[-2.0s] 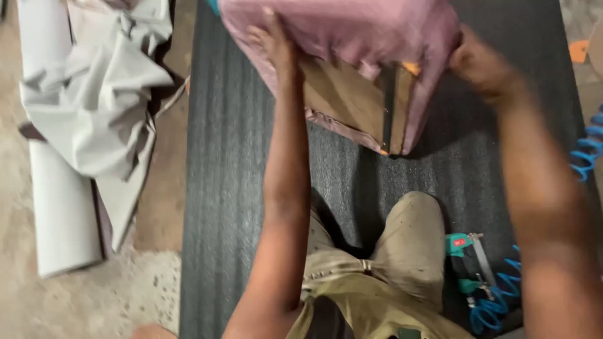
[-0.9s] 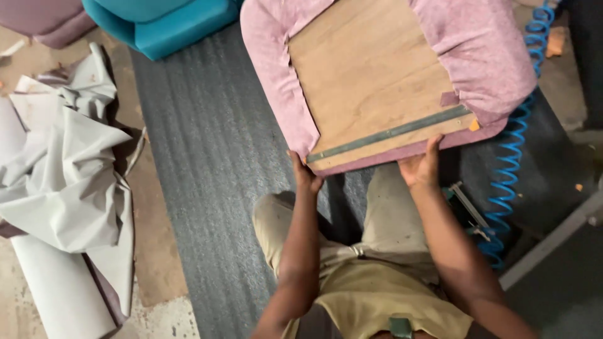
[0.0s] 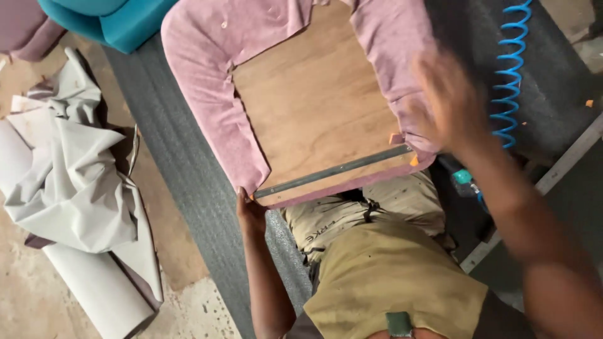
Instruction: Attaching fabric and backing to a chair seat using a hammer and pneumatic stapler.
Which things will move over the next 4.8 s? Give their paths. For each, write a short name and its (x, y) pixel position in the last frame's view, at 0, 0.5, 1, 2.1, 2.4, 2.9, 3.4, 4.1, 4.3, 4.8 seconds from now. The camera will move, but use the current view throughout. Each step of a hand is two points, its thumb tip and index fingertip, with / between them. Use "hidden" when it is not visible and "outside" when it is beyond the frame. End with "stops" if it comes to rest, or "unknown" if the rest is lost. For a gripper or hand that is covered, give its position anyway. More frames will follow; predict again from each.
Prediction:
pink upholstered chair seat with plywood base: (306, 99) (306, 91) (291, 79) (307, 79) (301, 79) (301, 84) (303, 86) (306, 84) (304, 84) (300, 79)
hammer with wooden handle: hidden hidden hidden (581, 89) (461, 2) (467, 31) (467, 25) (466, 38) (448, 31) (452, 93)
left hand: (238, 186)/(247, 177) (228, 159)/(214, 153) (399, 30)/(377, 20) (393, 41)/(385, 10) (395, 44)/(390, 24) (393, 42)/(392, 29) (393, 45)/(392, 34) (393, 46)/(393, 36) (391, 45)/(390, 35) (409, 47)/(398, 6)
right hand: (398, 109)/(410, 72) (392, 46)/(410, 3) unknown

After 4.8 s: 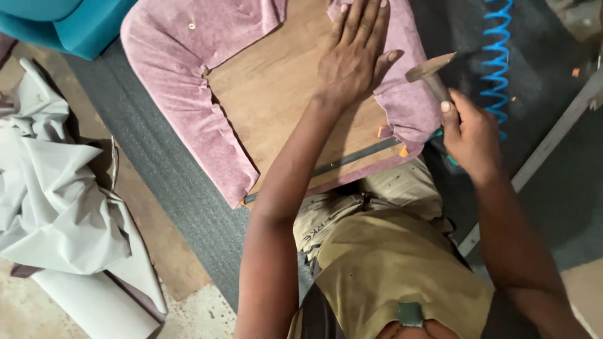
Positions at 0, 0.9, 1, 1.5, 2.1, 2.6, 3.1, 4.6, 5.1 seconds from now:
hammer with wooden handle: (445, 97) (446, 84) (452, 71) (445, 90) (444, 68) (439, 76) (478, 103) (443, 118) (453, 104)
left hand: (398, 50)/(384, 3) (382, 89)/(382, 67) (382, 89)/(383, 67) (391, 83)/(385, 56) (390, 83)/(388, 54) (390, 85)/(388, 65) (421, 105)/(411, 54) (391, 113)/(394, 100) (406, 107)/(404, 74)
right hand: (442, 103)/(444, 92) (433, 83)/(436, 60) (438, 72)/(443, 44) (438, 92)/(443, 71) (440, 68)/(444, 43) (435, 81)/(440, 64) (474, 113)/(482, 97) (438, 123)/(444, 100) (454, 111)/(457, 93)

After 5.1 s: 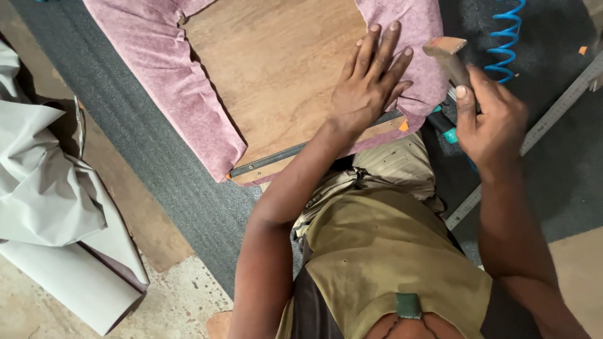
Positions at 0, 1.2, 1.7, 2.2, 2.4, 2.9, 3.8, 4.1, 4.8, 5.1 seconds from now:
hammer with wooden handle: (462, 83) (451, 98) (447, 82) (483, 79) (488, 83) (478, 98) (447, 98) (454, 103) (445, 103) (443, 111)
left hand: (410, 85)/(411, 48) (402, 91)/(406, 52) (402, 82)/(390, 40) (421, 98)/(422, 44) (416, 98)/(420, 55) (404, 102)/(416, 83) (396, 101)/(402, 90) (406, 107)/(410, 69) (402, 99)/(400, 80) (399, 97)/(397, 81)
right hand: (463, 90)/(467, 70) (449, 106)/(455, 88) (446, 91)/(454, 65) (479, 88)/(484, 71) (485, 94)/(489, 78) (476, 103)/(481, 85) (446, 107)/(453, 84) (454, 112)/(460, 94) (448, 110)/(454, 90) (453, 115)/(459, 93)

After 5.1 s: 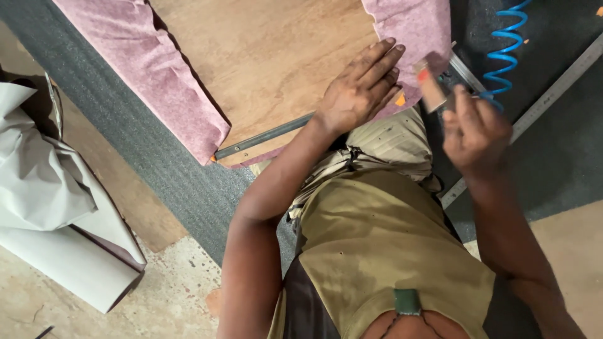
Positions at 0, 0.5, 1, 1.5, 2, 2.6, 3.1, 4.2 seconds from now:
pink upholstered chair seat with plywood base: (266, 55) (264, 45) (253, 28) (270, 28) (265, 31) (270, 29) (277, 36) (271, 37)
hammer with wooden handle: (441, 104) (454, 84) (450, 90) (449, 108) (439, 107) (444, 108) hidden outside
left hand: (397, 87)/(395, 70) (399, 103)/(407, 57) (404, 80)/(407, 33) (403, 1)/outside outside outside outside outside
right hand: (452, 108)/(460, 85) (453, 95)/(461, 77) (448, 98)/(456, 78) (447, 116)/(453, 96) (437, 117)/(445, 96) (443, 113)/(450, 93) outside outside

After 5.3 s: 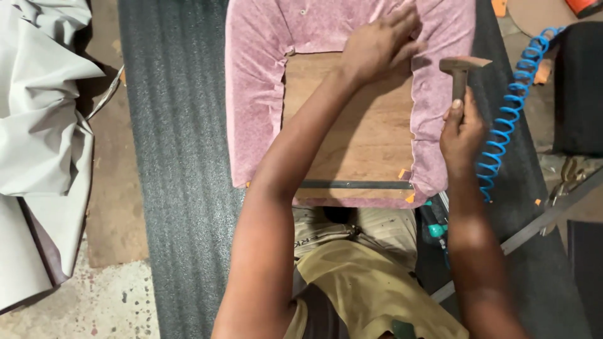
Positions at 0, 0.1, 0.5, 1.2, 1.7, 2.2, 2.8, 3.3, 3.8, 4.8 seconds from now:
hammer with wooden handle: (459, 92) (457, 89) (465, 92) (476, 28) (461, 22) (489, 29) (460, 28) (460, 20) (481, 25) (476, 24)
left hand: (424, 50)/(416, 8) (422, 42)/(412, 2) (412, 54)/outside (434, 56)/outside (424, 57)/(420, 6) (429, 48)/(417, 14) (423, 54)/(420, 4) (419, 45)/(407, 1) (416, 45)/(402, 6) (417, 39)/(405, 1)
right hand: (457, 99)/(461, 82) (455, 101)/(461, 83) (460, 102)/(471, 83) (472, 34)/(478, 14) (463, 24)/(469, 1) (465, 20)/(472, 8) (461, 30)/(463, 8) (453, 14)/outside (458, 8)/outside (455, 18)/outside

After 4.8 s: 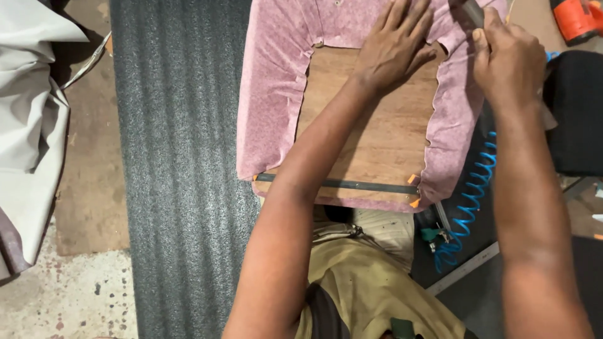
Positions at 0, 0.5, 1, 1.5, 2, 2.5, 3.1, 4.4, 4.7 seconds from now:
hammer with wooden handle: (495, 45) (486, 41) (474, 42) (469, 25) (490, 41) (486, 45) (485, 39) (476, 35) (476, 33)
left hand: (435, 51)/(427, 12) (431, 55)/(433, 19) (430, 50)/(424, 12) (422, 46)/(411, 17) (425, 46)/(414, 19) (426, 48)/(420, 19) (424, 47)/(422, 17) (431, 52)/(418, 8) (428, 46)/(408, 1)
right hand: (476, 36)/(485, 14) (476, 35)/(484, 10) (474, 42)/(477, 18) (458, 22)/(461, 1) (463, 31)/(466, 20) (461, 28)/(466, 7) (464, 24)/(471, 12) (475, 35)/(477, 13) (474, 37)/(478, 15)

